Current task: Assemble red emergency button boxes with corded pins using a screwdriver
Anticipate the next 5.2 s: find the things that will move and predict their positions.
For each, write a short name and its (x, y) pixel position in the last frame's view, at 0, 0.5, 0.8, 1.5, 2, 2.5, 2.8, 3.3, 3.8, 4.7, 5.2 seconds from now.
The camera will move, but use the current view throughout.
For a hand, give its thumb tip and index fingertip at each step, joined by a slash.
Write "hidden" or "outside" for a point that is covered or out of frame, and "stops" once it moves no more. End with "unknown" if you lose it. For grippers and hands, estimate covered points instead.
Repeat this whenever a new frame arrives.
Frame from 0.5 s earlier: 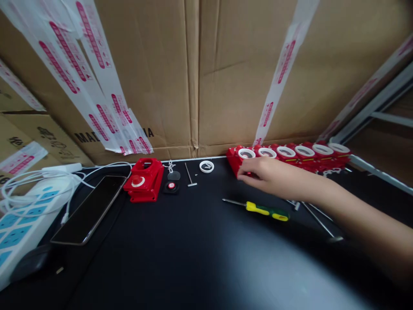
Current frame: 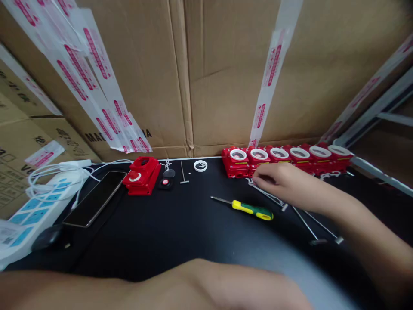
metal T-shaped pin: (271, 197) (271, 197) (271, 197) (253, 189) (214, 222) (214, 213) (216, 213) (227, 195) (210, 209) (212, 213) (208, 214)
white cord: (250, 182) (250, 182) (250, 182) (251, 177) (207, 224) (198, 214) (202, 211) (209, 203) (199, 212) (198, 217) (200, 216)
right hand: (252, 179)/(262, 189) (281, 162)/(293, 173) (277, 181)/(275, 184) (256, 185)/(260, 197) (218, 222)/(225, 234) (219, 218)/(227, 228) (220, 218)/(229, 228) (230, 195)/(233, 204) (213, 211)/(208, 217) (209, 214)/(206, 208) (202, 212)/(199, 211)

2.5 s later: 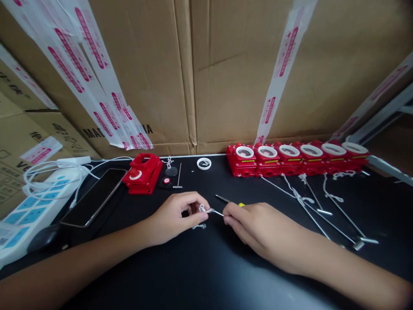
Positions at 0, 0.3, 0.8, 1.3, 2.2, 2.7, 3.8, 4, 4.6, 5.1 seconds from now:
metal T-shaped pin: (221, 214) (222, 214) (235, 195) (217, 210) (219, 214) (215, 216) (217, 218) (218, 219) (221, 220) hidden
white cord: (203, 214) (208, 211) (215, 202) (204, 212) (203, 217) (205, 217) (208, 213) (208, 214) stops
left hand: (209, 214)/(208, 213) (208, 213)/(204, 212) (203, 206)/(204, 202) (208, 212)/(210, 210) (209, 215)/(209, 210) (212, 222)/(203, 204) (212, 221)/(205, 204) (212, 223)/(205, 205) (212, 222)/(206, 207) (207, 211)/(207, 211)
right hand: (227, 219)/(235, 231) (228, 220)/(237, 231) (238, 195)/(241, 205) (220, 212)/(214, 218) (216, 216)/(212, 209) (208, 213)/(204, 212) (212, 209)/(207, 210) (212, 215)/(210, 218) (216, 216)/(213, 218) (216, 210)/(213, 213)

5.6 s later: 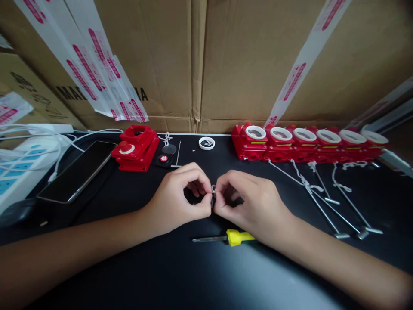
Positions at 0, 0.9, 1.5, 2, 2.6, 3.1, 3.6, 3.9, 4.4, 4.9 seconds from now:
metal T-shaped pin: hidden hidden hidden hidden hidden (230, 212) (230, 212) (230, 212) (247, 175) (247, 163)
white cord: (213, 193) (210, 199) (212, 200) (213, 201) (208, 198) (209, 202) (207, 194) (210, 200) (204, 189) (184, 183)
left hand: (207, 196)/(209, 195) (208, 201)/(204, 201) (207, 199)/(207, 199) (208, 196)/(208, 200) (201, 200)/(200, 197) (206, 198)/(205, 199) (202, 192)/(199, 196) (199, 194)/(205, 185) (150, 228)/(160, 231) (104, 215)/(120, 219)
right hand: (221, 193)/(218, 196) (216, 201)/(212, 203) (219, 197)/(217, 206) (222, 196)/(218, 203) (227, 195)/(221, 201) (216, 199)/(216, 202) (239, 176)/(246, 182) (232, 214)/(240, 200) (256, 188)/(258, 189) (256, 171)/(252, 178)

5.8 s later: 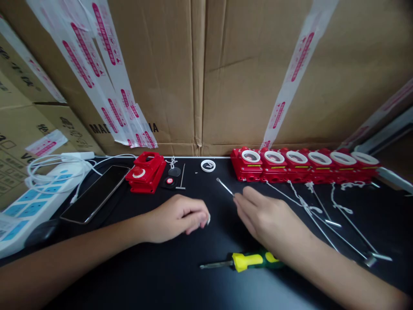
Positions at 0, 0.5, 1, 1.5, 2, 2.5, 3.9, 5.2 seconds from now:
metal T-shaped pin: (229, 190) (232, 189) (236, 192) (236, 189) (235, 192) (225, 187) (183, 172) (183, 172)
white cord: (208, 220) (206, 217) (193, 172) (173, 141) (169, 145) (167, 158) stops
left hand: (207, 220)/(200, 233) (212, 226)/(202, 221) (194, 151)/(194, 154) (175, 121)/(174, 124) (166, 124)/(166, 126) (171, 151)/(168, 147) (181, 189)/(180, 185) (182, 189)/(190, 185)
right hand: (242, 199)/(241, 207) (242, 196)/(241, 198) (245, 198)/(243, 201) (243, 195)/(243, 198) (242, 196)/(241, 198) (229, 194)/(226, 195) (227, 171)/(225, 172) (257, 183)/(251, 180)

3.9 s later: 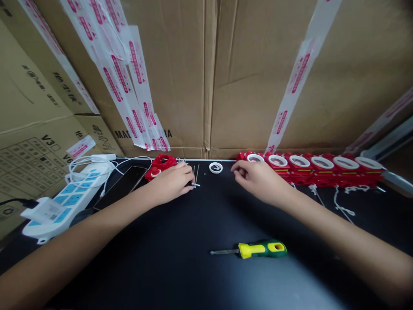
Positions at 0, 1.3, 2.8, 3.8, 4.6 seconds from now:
yellow and green screwdriver: (250, 250) (250, 250) (250, 250) (256, 204) (254, 206)
red emergency button box: (252, 160) (252, 160) (216, 201) (193, 198) (194, 199)
left hand: (193, 188)/(192, 185) (194, 188)/(201, 184) (205, 223)/(220, 184) (186, 214)/(192, 188) (185, 214)/(191, 186)
right hand: (235, 173)/(233, 174) (263, 185)/(257, 182) (265, 254)/(260, 234) (258, 189)/(259, 204) (256, 192)/(256, 206)

